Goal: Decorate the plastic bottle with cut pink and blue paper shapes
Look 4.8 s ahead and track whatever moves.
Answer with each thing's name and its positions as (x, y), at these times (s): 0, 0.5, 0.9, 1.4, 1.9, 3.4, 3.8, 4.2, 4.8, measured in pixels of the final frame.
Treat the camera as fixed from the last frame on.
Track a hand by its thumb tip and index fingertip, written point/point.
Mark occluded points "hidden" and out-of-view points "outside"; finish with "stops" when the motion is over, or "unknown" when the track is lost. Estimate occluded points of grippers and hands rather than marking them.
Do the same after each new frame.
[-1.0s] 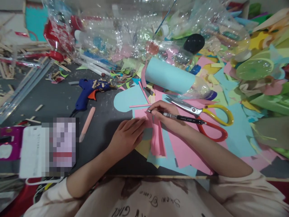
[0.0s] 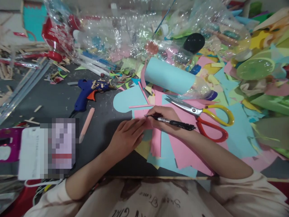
black pen: (172, 122) (172, 122) (172, 121) (176, 122) (173, 122) (177, 119) (179, 116) (179, 116) (180, 114)
right hand: (149, 118)/(148, 119) (149, 115)/(150, 118) (149, 115)/(151, 118) (150, 114)/(153, 118) (150, 114)/(152, 118) (156, 112)/(158, 116) (155, 112)/(156, 116) (156, 112)/(158, 116) (157, 113)/(160, 116)

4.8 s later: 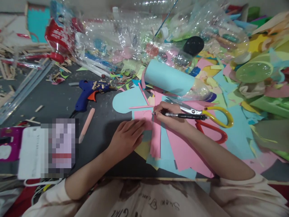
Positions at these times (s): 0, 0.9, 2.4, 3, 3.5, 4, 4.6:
black pen: (180, 115) (184, 113) (162, 139) (161, 140) stops
small pink paper piece with traced outline: (140, 115) (140, 115) (130, 113) (127, 113) (124, 113) (122, 114) (122, 113)
small rounded pink paper template: (148, 121) (148, 121) (139, 120) (138, 120) stops
left hand: (142, 134)/(147, 127) (142, 133)/(146, 126) (131, 124)/(135, 118) (129, 122)/(133, 113) (124, 119)/(128, 112) (122, 118)/(126, 111) (122, 115)/(123, 105)
right hand: (157, 114)/(160, 117) (157, 111)/(160, 115) (145, 129)/(137, 126) (145, 130)/(135, 127) (144, 129)/(135, 125) (144, 129)/(134, 126) (145, 132)/(134, 129)

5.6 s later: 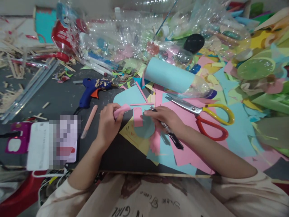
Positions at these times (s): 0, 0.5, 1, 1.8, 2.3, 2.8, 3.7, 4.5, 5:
black pen: (168, 131) (173, 122) (171, 119) (167, 114) (164, 130) (161, 129) stops
small pink paper piece with traced outline: (121, 111) (147, 121) (152, 115) (150, 118) (148, 118) (147, 119) stops
left hand: (124, 111)/(121, 110) (146, 127)/(145, 117) (144, 126)/(148, 123) (138, 122)/(144, 121) (140, 122)/(144, 119) (141, 123)/(145, 116) (143, 124)/(145, 119) (142, 123)/(146, 120) (144, 124)/(146, 120)
right hand: (152, 117)/(142, 120) (151, 118)/(163, 116) unknown

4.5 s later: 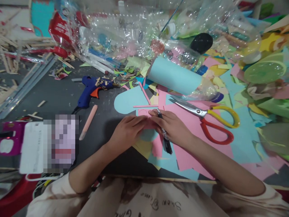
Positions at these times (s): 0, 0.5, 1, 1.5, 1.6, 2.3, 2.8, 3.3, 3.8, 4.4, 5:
black pen: (164, 132) (164, 132) (178, 131) (178, 122) (176, 122) (175, 122) (174, 123) (175, 123) (175, 122) (183, 121) (177, 122)
right hand: (156, 124)/(148, 119) (155, 124)/(147, 119) (160, 120)/(155, 116) (155, 114)/(153, 117) (154, 115)/(152, 119) (152, 115)/(151, 119) (154, 114)/(154, 120) (153, 115)/(152, 120) (155, 114)/(154, 120) (160, 111)/(160, 118) (157, 113)/(156, 119)

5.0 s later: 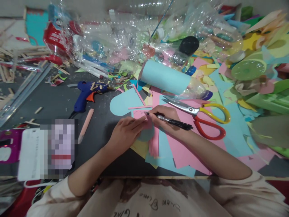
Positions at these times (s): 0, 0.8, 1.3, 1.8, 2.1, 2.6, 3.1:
black pen: (170, 121) (175, 118) (177, 115) (178, 115) (181, 122) (161, 123) (181, 122)
left hand: (139, 128)/(147, 122) (139, 127)/(146, 123) (140, 128)/(146, 123) (140, 128)/(146, 123) (140, 127)/(146, 123) (136, 124)/(140, 123) (147, 128)/(146, 118)
right hand: (151, 113)/(151, 119) (155, 112)/(156, 117) (156, 112)/(157, 117) (157, 112)/(158, 116) (159, 110)/(152, 109) (147, 116)/(147, 112) (155, 115)/(160, 108)

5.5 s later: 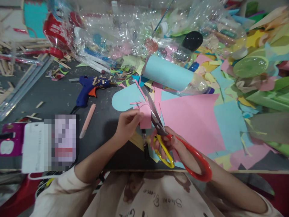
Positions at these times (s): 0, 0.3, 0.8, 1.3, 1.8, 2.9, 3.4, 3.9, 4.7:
small pink paper piece with traced outline: (145, 116) (145, 116) (146, 116) (145, 116) (143, 115) (141, 108) (135, 107) (133, 106) (131, 108)
left hand: (146, 112)/(138, 125) (144, 111)/(136, 125) (147, 111)/(138, 125) (146, 112)/(137, 126) (144, 110)/(139, 124) (145, 116)/(146, 117) (140, 106)/(140, 119) (136, 104)/(136, 115) (142, 112)/(140, 123)

